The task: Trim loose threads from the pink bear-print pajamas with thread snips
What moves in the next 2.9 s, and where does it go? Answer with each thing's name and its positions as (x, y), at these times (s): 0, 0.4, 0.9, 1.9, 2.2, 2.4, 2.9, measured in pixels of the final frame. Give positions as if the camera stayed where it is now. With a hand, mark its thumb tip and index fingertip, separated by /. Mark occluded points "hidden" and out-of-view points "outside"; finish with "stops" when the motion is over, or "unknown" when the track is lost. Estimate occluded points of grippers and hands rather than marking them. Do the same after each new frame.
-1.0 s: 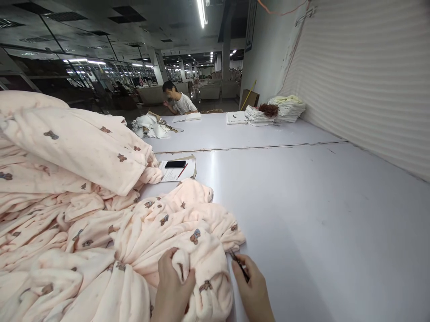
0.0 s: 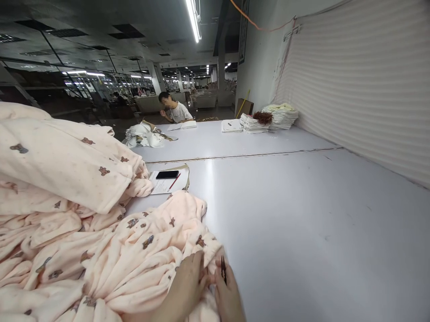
black thread snips: (224, 269) (224, 271) (218, 276) (214, 272) (234, 271) (224, 269) (222, 265)
tied bundle of pink bear-print pajamas: (142, 267) (142, 269) (140, 269) (137, 271) (137, 271) (134, 271) (136, 267)
left hand: (202, 278)/(206, 265) (194, 275)/(201, 271) (196, 273)/(199, 268) (202, 282)/(207, 279) (190, 274)/(196, 272) (180, 268)/(181, 265) (178, 263)/(184, 256)
right hand: (217, 268)/(216, 260) (217, 269)/(216, 263) (213, 275)/(210, 267) (209, 272)/(208, 273) (221, 268)/(219, 275) (213, 274)/(213, 263) (216, 264)/(216, 258)

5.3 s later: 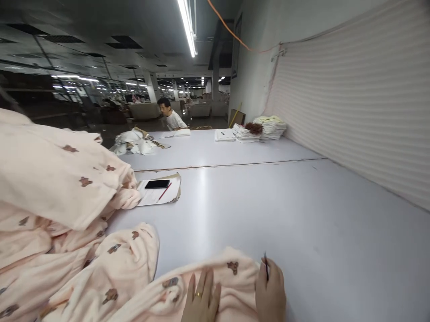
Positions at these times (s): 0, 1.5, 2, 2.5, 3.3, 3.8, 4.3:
black thread snips: (267, 267) (242, 270) (242, 273) (236, 285) (218, 305) (226, 289) (230, 295)
left hand: (206, 301)/(220, 286) (216, 271)/(223, 267) (213, 278)/(221, 267) (209, 294)/(219, 276) (200, 279)/(197, 264) (198, 280)/(199, 269) (199, 269)/(202, 271)
right hand: (258, 266)/(260, 264) (234, 269)/(233, 266) (230, 272)/(229, 272) (232, 283)/(227, 288) (218, 307)/(216, 303) (224, 283)/(221, 276) (221, 300)/(223, 296)

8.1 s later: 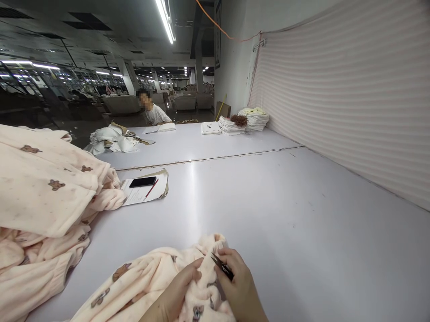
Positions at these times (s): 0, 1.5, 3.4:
black thread snips: (223, 267) (223, 274) (224, 298)
tied bundle of pink bear-print pajamas: (158, 284) (155, 283) (136, 312)
right hand: (219, 266)/(216, 266) (216, 279)/(213, 266) (216, 302)/(215, 290)

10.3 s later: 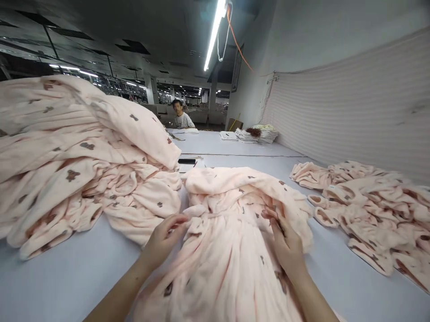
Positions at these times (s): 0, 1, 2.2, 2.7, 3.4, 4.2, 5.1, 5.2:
black thread snips: (274, 219) outside outside outside outside outside outside outside
tied bundle of pink bear-print pajamas: (232, 241) (221, 312) (231, 315) (238, 301) (244, 308) (249, 320) outside outside
left hand: (188, 227)/(192, 224) outside outside (207, 318)/(210, 315) outside/(220, 319) outside/(229, 301) outside outside
right hand: (272, 221)/(266, 211) outside outside outside outside outside outside outside

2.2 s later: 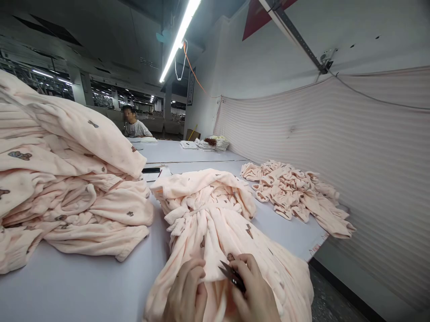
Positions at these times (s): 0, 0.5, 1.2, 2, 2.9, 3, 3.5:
black thread snips: (232, 276) (236, 260) (239, 263) (264, 259) (270, 291) (265, 289) (250, 264)
tied bundle of pink bear-print pajamas: (218, 243) (221, 236) (225, 236) (228, 241) (235, 246) (236, 246) (234, 242)
left hand: (194, 284)/(205, 279) (206, 247)/(207, 249) (212, 246)/(213, 247) (217, 245)/(217, 233) (229, 278)/(237, 271) (228, 279)/(234, 271) (228, 263)/(230, 269)
right hand: (238, 283)/(227, 272) (233, 264)/(230, 263) (236, 261)/(230, 258) (259, 253)/(256, 257) (261, 292)/(257, 280) (263, 289)/(255, 274) (257, 273)/(252, 269)

